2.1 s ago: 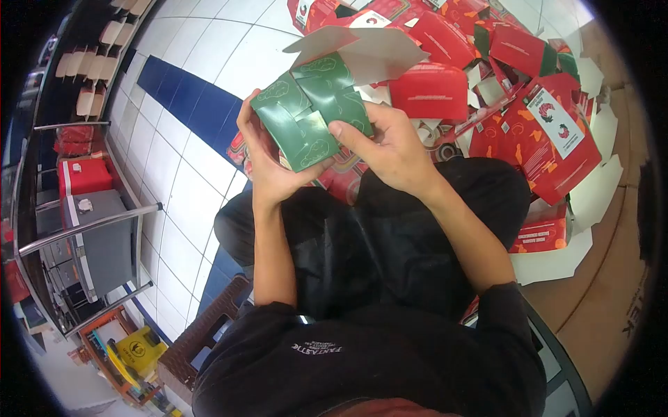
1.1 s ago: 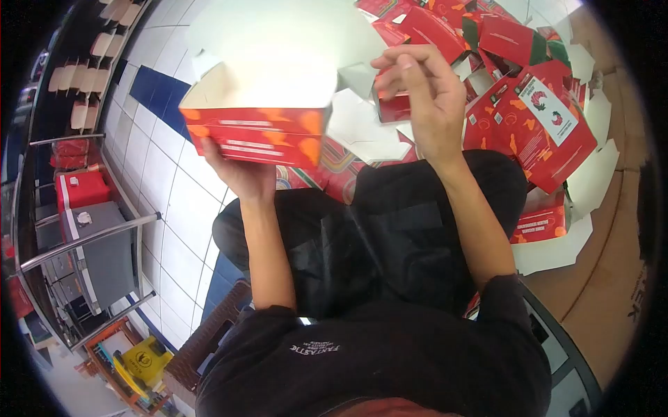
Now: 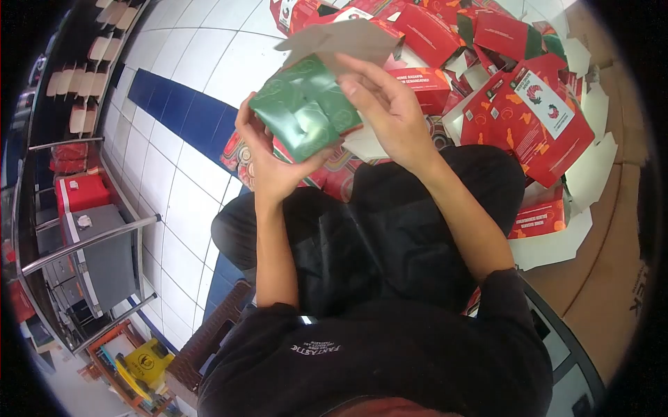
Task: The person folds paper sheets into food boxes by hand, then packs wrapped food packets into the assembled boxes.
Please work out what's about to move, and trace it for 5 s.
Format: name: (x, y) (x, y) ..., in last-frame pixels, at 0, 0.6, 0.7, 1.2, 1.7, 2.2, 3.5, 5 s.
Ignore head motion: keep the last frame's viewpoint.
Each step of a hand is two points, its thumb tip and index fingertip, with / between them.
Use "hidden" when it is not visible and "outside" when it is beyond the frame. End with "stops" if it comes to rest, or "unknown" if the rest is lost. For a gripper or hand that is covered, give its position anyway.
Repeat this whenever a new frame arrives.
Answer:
stack of red and green paper food boxes: (306, 106) (312, 115) (310, 110) (278, 109) (266, 112) (280, 111) (275, 116) (304, 139)
red and green paper food box: (421, 89) (421, 89) (421, 89) (395, 96) (440, 65) (395, 39) (357, 54) (337, 96)
left hand: (334, 150)/(252, 95) (338, 156)/(261, 95) (335, 152)/(258, 94) (304, 135)/(228, 104) (267, 134)/(213, 116) (304, 140)/(226, 109) (313, 146)/(223, 108) (344, 171)/(258, 108)
right hand: (347, 86)/(336, 62) (340, 99)/(324, 73) (348, 90)/(335, 69) (402, 106)/(398, 74) (474, 68)/(464, 51) (411, 87)/(401, 63) (378, 83)/(357, 79) (360, 101)/(346, 105)

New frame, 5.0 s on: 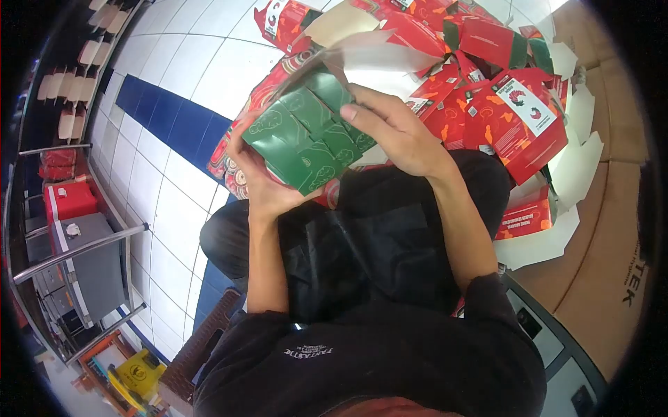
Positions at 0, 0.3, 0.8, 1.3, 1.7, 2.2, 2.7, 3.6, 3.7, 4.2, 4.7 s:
stack of red and green paper food boxes: (292, 148) (270, 145) (278, 147) (270, 149) (272, 149) (285, 151) (285, 164) (272, 169) (272, 169) (291, 174) (309, 141)
red and green paper food box: (326, 106) (303, 104) (314, 112) (303, 109) (302, 110) (312, 113) (317, 125) (308, 133) (308, 134) (328, 139) (330, 107)
left hand: (331, 179)/(246, 117) (301, 169)/(219, 125) (322, 189)/(310, 156) (316, 183)/(295, 145) (314, 186)/(296, 145) (323, 171)/(312, 145) (317, 175)/(311, 157) (320, 182)/(313, 162) (318, 185)/(312, 164) (316, 194)/(304, 163) (338, 174)/(268, 111)
right hand: (347, 110)/(334, 113) (367, 84)/(369, 69) (360, 83)/(350, 80) (354, 84)/(343, 78) (346, 89)/(336, 84) (352, 84)/(346, 84) (342, 94)/(331, 94) (336, 103)/(332, 90) (336, 107)/(333, 94) (340, 100)/(337, 103) (338, 96)/(322, 92)

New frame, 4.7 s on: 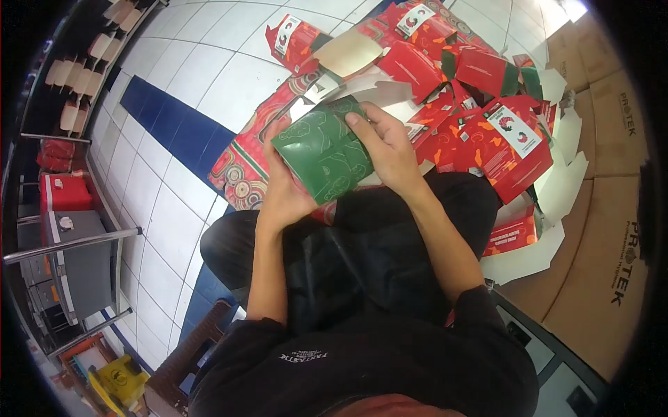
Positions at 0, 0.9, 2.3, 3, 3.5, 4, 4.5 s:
stack of red and green paper food boxes: (318, 156) (319, 154) (278, 142) (226, 121) (257, 119) (268, 137) (298, 147)
red and green paper food box: (339, 127) (340, 128) (277, 121) hidden hidden hidden hidden
red and green paper food box: (348, 54) (348, 54) (348, 54) (348, 54) (365, 55) (392, 58) (327, 99)
left hand: (341, 189)/(281, 126) (343, 194)/(282, 125) (214, 152)/(248, 124) (183, 174)/(203, 133) (207, 186)/(241, 132) (292, 161)/(229, 134) (317, 172)/(262, 126)
right hand: (350, 117)/(335, 113) (330, 140)/(327, 121) (360, 118)/(353, 101) (328, 113)/(332, 90) (333, 101)/(337, 84) (421, 57)/(414, 49) (335, 118)/(330, 106)

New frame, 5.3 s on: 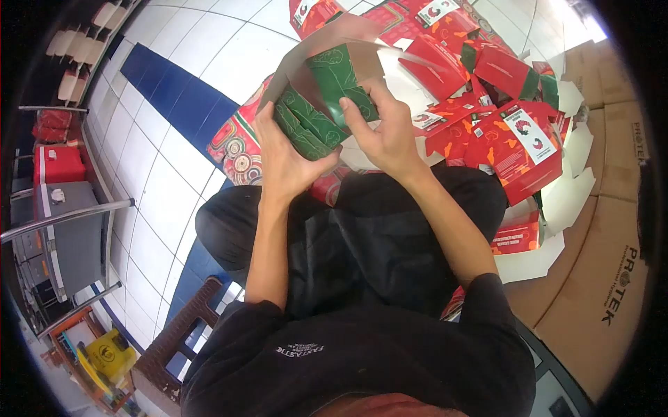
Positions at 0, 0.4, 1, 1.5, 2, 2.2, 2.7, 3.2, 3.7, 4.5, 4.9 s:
stack of red and green paper food boxes: (305, 125) (306, 125) (316, 132) (312, 140) (308, 137) (317, 142) (317, 141) (326, 145) (326, 123) (330, 108) (326, 102)
red and green paper food box: (342, 81) (334, 99) (345, 116) (345, 127) (341, 122) (347, 132) (347, 130) (353, 135) (343, 104) (329, 79) hidden
red and green paper food box: (434, 68) (434, 68) (434, 68) (434, 68) (434, 68) (434, 68) (434, 68) (434, 68) (434, 68) (430, 68) (430, 29)
left hand: (332, 149)/(273, 98) (330, 151)/(272, 100) (332, 152)/(276, 103) (338, 164)/(282, 106) (338, 162)/(276, 103) (341, 166)/(286, 107) (338, 170)/(287, 108) (345, 172)/(297, 109) (332, 154)/(293, 100) (300, 120)/(285, 109) (291, 114)/(285, 106)
right hand: (344, 105)/(349, 95) (338, 116)/(342, 98) (383, 81)/(389, 64) (389, 85)/(392, 70) (386, 83)/(385, 69) (394, 87)/(393, 70) (392, 90)/(388, 77) (394, 90)/(399, 73) (342, 104)/(336, 85) (433, 67)/(449, 53) (444, 24)/(443, 9)

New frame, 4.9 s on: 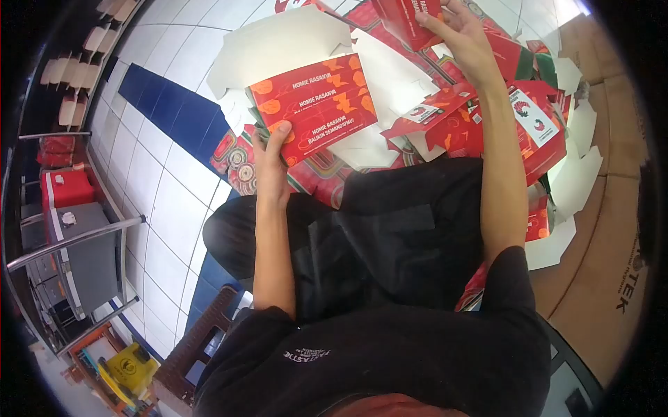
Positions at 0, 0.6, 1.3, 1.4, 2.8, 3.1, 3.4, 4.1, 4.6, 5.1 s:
stack of red and green paper food boxes: (315, 106) (295, 118) (283, 123) (285, 123) (298, 133) (302, 131) (304, 131) (316, 134) (311, 126) (316, 117)
red and green paper food box: (409, 19) (301, 56) (285, 80) (286, 84) (329, 111) (329, 107) (331, 107) (348, 111) (335, 104) (330, 98)
left hand: (281, 122)/(277, 114) (325, 137)/(255, 114) (321, 141)/(244, 117) (322, 143)/(245, 116) (330, 155)/(255, 115) (333, 159)/(260, 116) (332, 159)/(265, 114) (339, 168)/(273, 113) (336, 163)/(270, 113) (333, 150)/(270, 111)
right hand: (422, 11)/outside (348, 84)/(336, 65) (322, 100)/(318, 88) (324, 98)/(321, 85) (373, 44)/(367, 32) (370, 50)/(365, 41) (379, 53)/(371, 40) (373, 69)/(368, 55) (373, 58)/(373, 50) (330, 81)/(323, 78)

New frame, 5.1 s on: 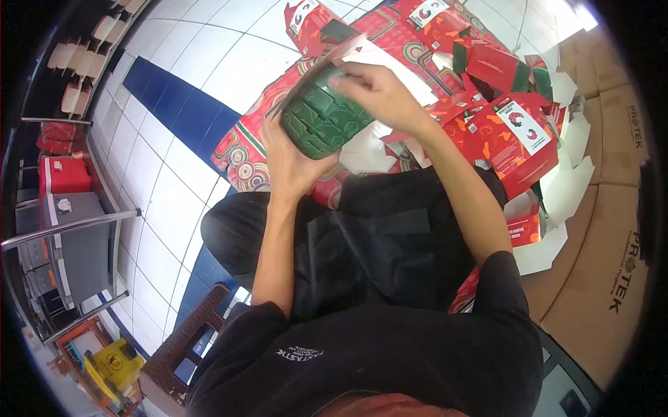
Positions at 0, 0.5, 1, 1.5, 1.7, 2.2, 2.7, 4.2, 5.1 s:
stack of red and green paper food boxes: (322, 117) (320, 120) (318, 119) (318, 119) (321, 109) (319, 99) (297, 91) (300, 101) (321, 104)
red and green paper food box: (339, 96) (336, 97) (335, 97) (335, 96) (326, 85) (309, 67) hidden hidden hidden
red and green paper food box: (436, 19) (436, 19) (436, 19) (436, 19) (436, 19) (436, 19) (436, 19) (420, 1) outside
left hand: (335, 150)/(279, 108) (336, 151)/(282, 108) (338, 151)/(280, 108) (338, 151)/(280, 108) (337, 145)/(280, 109) (279, 124)/(285, 111) (269, 119)/(274, 111) (314, 131)/(249, 118) (316, 134)/(270, 113)
right hand: (337, 83)/(330, 80) (329, 90)/(321, 83) (329, 89)/(327, 81) (328, 90)/(324, 77) (355, 57)/(344, 54) (369, 47)/(364, 38) (382, 54)/(386, 38) (455, 16)/(464, 5) (433, 46)/(446, 23)

